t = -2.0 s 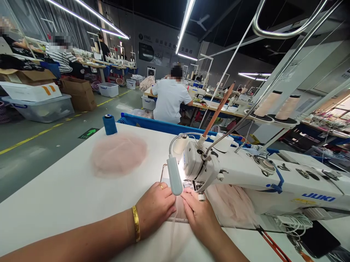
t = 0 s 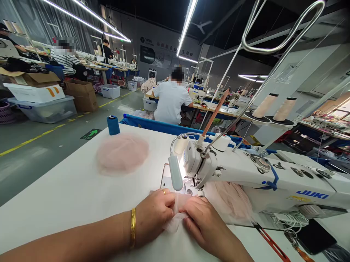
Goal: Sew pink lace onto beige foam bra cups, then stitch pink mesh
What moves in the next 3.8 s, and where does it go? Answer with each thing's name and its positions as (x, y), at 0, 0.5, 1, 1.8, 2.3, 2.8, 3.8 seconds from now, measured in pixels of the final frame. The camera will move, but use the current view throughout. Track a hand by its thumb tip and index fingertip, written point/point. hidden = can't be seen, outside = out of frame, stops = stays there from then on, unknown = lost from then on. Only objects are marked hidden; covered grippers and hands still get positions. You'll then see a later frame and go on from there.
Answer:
sheer pink mesh piece: (178, 210) (179, 202) (179, 193) (178, 200) (178, 198) (178, 197) (172, 198)
left hand: (169, 216)/(162, 221) (172, 201)/(168, 207) (177, 191)/(183, 197) (164, 204)/(166, 209) (168, 204)/(166, 212) (169, 199)/(167, 206) (175, 217)/(164, 206)
right hand: (186, 215)/(183, 220) (190, 207)/(180, 204) (187, 193)/(182, 196) (184, 208)/(180, 212) (189, 206)/(177, 204) (190, 200)/(179, 199) (188, 206)/(175, 199)

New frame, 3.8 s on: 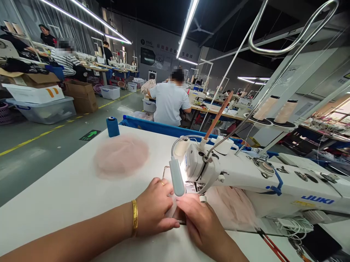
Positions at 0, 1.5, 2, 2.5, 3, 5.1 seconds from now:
sheer pink mesh piece: (174, 204) (179, 208) (182, 203) (179, 210) (178, 206) (157, 218)
left hand: (177, 224)/(165, 212) (172, 199)/(171, 206) (178, 221)/(180, 205) (175, 217)/(171, 227) (170, 205)/(167, 213) unknown
right hand: (190, 213)/(176, 205) (194, 211)/(181, 204) (189, 201)/(188, 211) (186, 221)/(184, 228) (188, 210)/(179, 212) (174, 228)/(165, 233)

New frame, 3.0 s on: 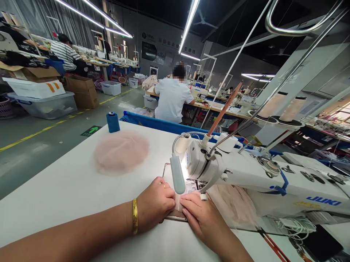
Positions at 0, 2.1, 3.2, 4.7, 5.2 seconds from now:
sheer pink mesh piece: (178, 203) (156, 215) (167, 219) (171, 225) (171, 225)
right hand: (188, 208)/(179, 209) (173, 225)/(164, 231) (181, 211)/(179, 203) (185, 203)/(184, 212) (183, 203)/(182, 211)

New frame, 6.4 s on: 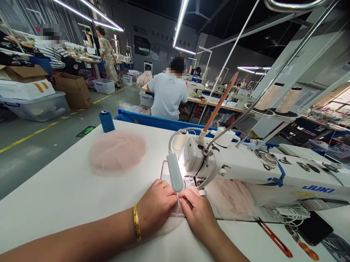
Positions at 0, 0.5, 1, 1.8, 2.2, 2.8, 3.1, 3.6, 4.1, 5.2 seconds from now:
sheer pink mesh piece: (176, 214) (175, 209) (176, 205) (179, 193) (177, 197) (176, 200) (176, 198) (177, 196) (175, 192) (179, 202)
left hand: (176, 197)/(174, 207) (172, 197)/(170, 202) (171, 194)/(171, 199) (167, 200)/(175, 196) (175, 198)/(170, 205) (165, 201)/(166, 208) (167, 202)/(167, 208) (172, 193)/(168, 201) (173, 196)/(170, 194) (169, 205)/(166, 208)
right hand: (184, 197)/(179, 202) (187, 197)/(176, 197) (186, 196)/(178, 195) (186, 194)/(181, 198) (186, 199)/(181, 205) (188, 205)/(176, 208) (189, 203)/(175, 202) (191, 201)/(178, 199) (193, 197)/(178, 189) (194, 206)/(185, 210)

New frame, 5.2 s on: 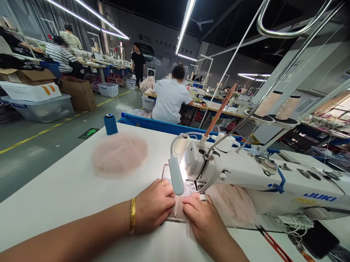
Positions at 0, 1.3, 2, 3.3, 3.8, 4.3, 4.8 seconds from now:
sheer pink mesh piece: (180, 206) (181, 195) (180, 200) (176, 185) (106, 259) (73, 187) (72, 167)
left hand: (169, 208)/(166, 212) (171, 208)/(175, 202) (174, 205)/(172, 211) unknown
right hand: (195, 210)/(185, 215) (186, 206)/(178, 209) (188, 209)/(181, 214) (189, 206)/(176, 196) (113, 251)/(119, 194) (76, 183)/(95, 170) (85, 167)/(102, 171)

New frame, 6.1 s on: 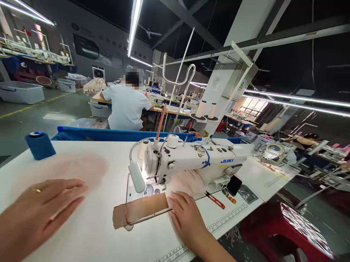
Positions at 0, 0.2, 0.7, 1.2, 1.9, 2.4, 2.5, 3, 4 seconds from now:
sheer pink mesh piece: (178, 192) (167, 211) (157, 226) (137, 247) (139, 237) (142, 237) (142, 237) (142, 238) (143, 234)
left hand: (82, 205)/(93, 195) (118, 226)/(133, 223) (139, 237)/(148, 241) (136, 228)/(133, 212) (144, 211)/(138, 217) (146, 210)/(140, 211) (146, 211)/(140, 210) (146, 214)/(140, 214) (138, 207)/(141, 207)
right hand: (171, 213)/(165, 204) (163, 247)/(157, 233) (161, 216)/(159, 214) (149, 219)/(153, 223) (146, 206)/(147, 208) (147, 206)/(149, 211) (147, 207)/(149, 212) (147, 208)/(149, 213) (149, 204)/(150, 208)

